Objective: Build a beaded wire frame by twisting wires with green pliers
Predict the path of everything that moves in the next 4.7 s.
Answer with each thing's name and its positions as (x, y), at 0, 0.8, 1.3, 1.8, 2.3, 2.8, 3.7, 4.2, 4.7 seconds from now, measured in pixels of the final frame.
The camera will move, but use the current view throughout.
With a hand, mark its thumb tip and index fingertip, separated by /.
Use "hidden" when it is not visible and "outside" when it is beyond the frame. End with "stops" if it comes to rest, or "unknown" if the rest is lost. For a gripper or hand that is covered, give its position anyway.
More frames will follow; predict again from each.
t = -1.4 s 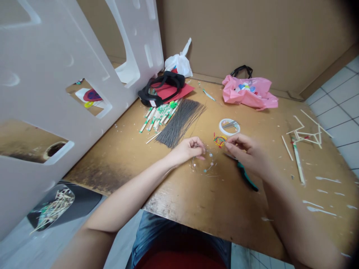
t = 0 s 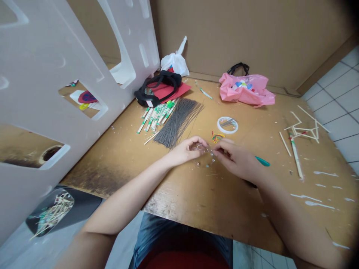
beaded wire frame: (205, 155) (199, 151) (205, 148) (206, 147) (208, 148) (209, 146) (209, 149) (209, 150) (212, 150)
left hand: (207, 153)/(208, 148) (203, 139)/(200, 140) (202, 137)/(200, 140) (201, 140)/(202, 142) (205, 145)/(205, 146) (205, 143)/(207, 145) (206, 144)/(207, 147) (207, 144)/(207, 148) (208, 150)/(211, 149)
right hand: (216, 153)/(214, 155) (205, 149)/(203, 146) (211, 146)/(211, 145) (210, 145)/(212, 145) (214, 149)/(211, 145) (214, 147)/(212, 145) (213, 153)/(213, 151) stops

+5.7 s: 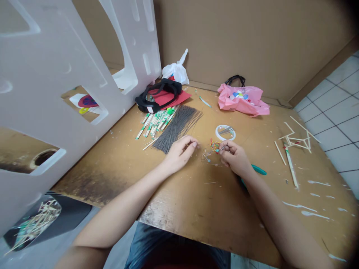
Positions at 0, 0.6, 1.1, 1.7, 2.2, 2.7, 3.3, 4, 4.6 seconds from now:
beaded wire frame: (210, 153) (212, 151) (209, 155) (209, 157) (208, 159) (209, 158) (208, 161) (207, 161) (204, 159)
left hand: (197, 143)/(199, 148) (206, 155)/(208, 155) (204, 154)/(206, 156) (206, 157)/(208, 157) (207, 164)/(206, 164) (207, 159)/(209, 160) (205, 163)/(205, 164) (204, 159)/(204, 161) (205, 151)/(202, 155)
right hand: (218, 151)/(221, 150) (216, 150)/(221, 149) (210, 156)/(212, 155) (212, 160)/(209, 148) (212, 161)/(208, 151) (212, 162)/(210, 150) (212, 165)/(207, 152) (209, 161)/(207, 152) (207, 159)/(209, 158)

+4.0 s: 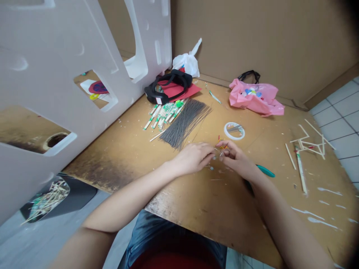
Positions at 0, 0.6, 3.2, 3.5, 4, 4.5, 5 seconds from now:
beaded wire frame: (216, 158) (213, 155) (213, 164) (216, 163) (218, 163) stops
left hand: (213, 155)/(213, 158) (216, 147)/(211, 152) (215, 146)/(207, 152) (217, 152)/(210, 158) (217, 154)/(211, 159) (220, 154)/(214, 159) (222, 158)/(216, 162)

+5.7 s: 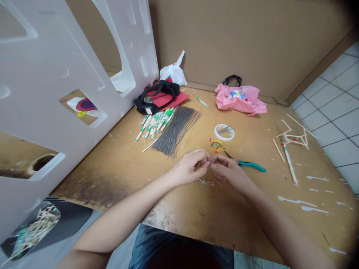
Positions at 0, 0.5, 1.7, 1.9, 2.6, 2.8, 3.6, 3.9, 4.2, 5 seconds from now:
beaded wire frame: (209, 173) (208, 170) (210, 170) (208, 172) (209, 168) (209, 168) (205, 172) (203, 172) (203, 169) (202, 170)
left hand: (207, 165)/(203, 169) (207, 164)/(204, 169) (211, 164)/(210, 167) (210, 159)/(207, 163) (206, 165)/(211, 162) (205, 166)/(209, 165) (213, 163)/(207, 162) (210, 154)/(205, 162) (208, 151)/(205, 160) (206, 149)/(207, 156)
right hand: (209, 164)/(212, 167) (210, 168)/(206, 161) (212, 169)/(212, 167) (210, 166)/(213, 168) (210, 164)/(211, 166) (210, 164)/(211, 168) (208, 164)/(211, 170) (207, 165)/(208, 170) stops

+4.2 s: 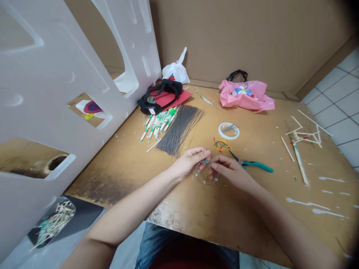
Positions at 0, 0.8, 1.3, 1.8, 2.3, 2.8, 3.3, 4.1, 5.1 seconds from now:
beaded wire frame: (206, 170) (205, 171) (204, 173) (204, 177) (201, 178) (202, 178) (203, 179) (204, 177) (200, 175)
green-handled pliers: (241, 163) (241, 163) (243, 166) (265, 174) (242, 177) (241, 178) (242, 183) (247, 181) (247, 182)
left hand: (212, 152)/(209, 160) (209, 150)/(211, 157) (206, 150)/(206, 158) (207, 153)/(206, 162) (212, 159)/(212, 167) (212, 159)/(212, 166) (212, 160)/(212, 168) (208, 153)/(207, 163) (200, 153)/(199, 164)
right hand: (210, 164)/(211, 170) (211, 164)/(211, 171) (247, 181)/(249, 161) (263, 184)/(256, 170) (252, 184)/(249, 175) (250, 183)/(249, 176) (252, 192)/(248, 186) (259, 192)/(251, 184) (255, 188)/(250, 176)

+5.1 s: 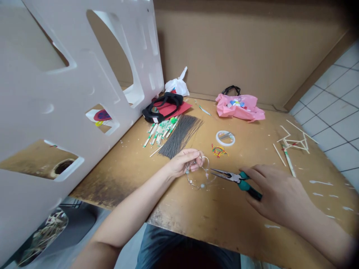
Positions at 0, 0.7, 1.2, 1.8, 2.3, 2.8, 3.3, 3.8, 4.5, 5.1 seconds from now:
beaded wire frame: (200, 173) (199, 174) (199, 174) (198, 163) (197, 164) (197, 164) (199, 166) (200, 167) (199, 173) (201, 172)
green-handled pliers: (241, 179) (236, 176) (241, 177) (221, 154) (218, 153) (217, 151) (220, 153) (221, 154) (221, 161) (222, 159)
left hand: (200, 154)/(199, 165) (207, 153)/(207, 163) (204, 157)/(201, 168) (200, 148)/(198, 159) (199, 144)/(196, 154) (198, 143)/(198, 150) (200, 145)/(203, 147) (201, 148)/(204, 151) (206, 156)/(204, 159) (205, 155)/(204, 158)
right hand: (249, 186)/(244, 175) (244, 182)/(240, 171) (245, 183)/(239, 172) (221, 169)/(209, 160) (221, 166)/(210, 160) (221, 161)/(209, 159) (223, 159)/(212, 159) (224, 164)/(213, 164) (222, 171)/(212, 167) (225, 169)/(214, 166)

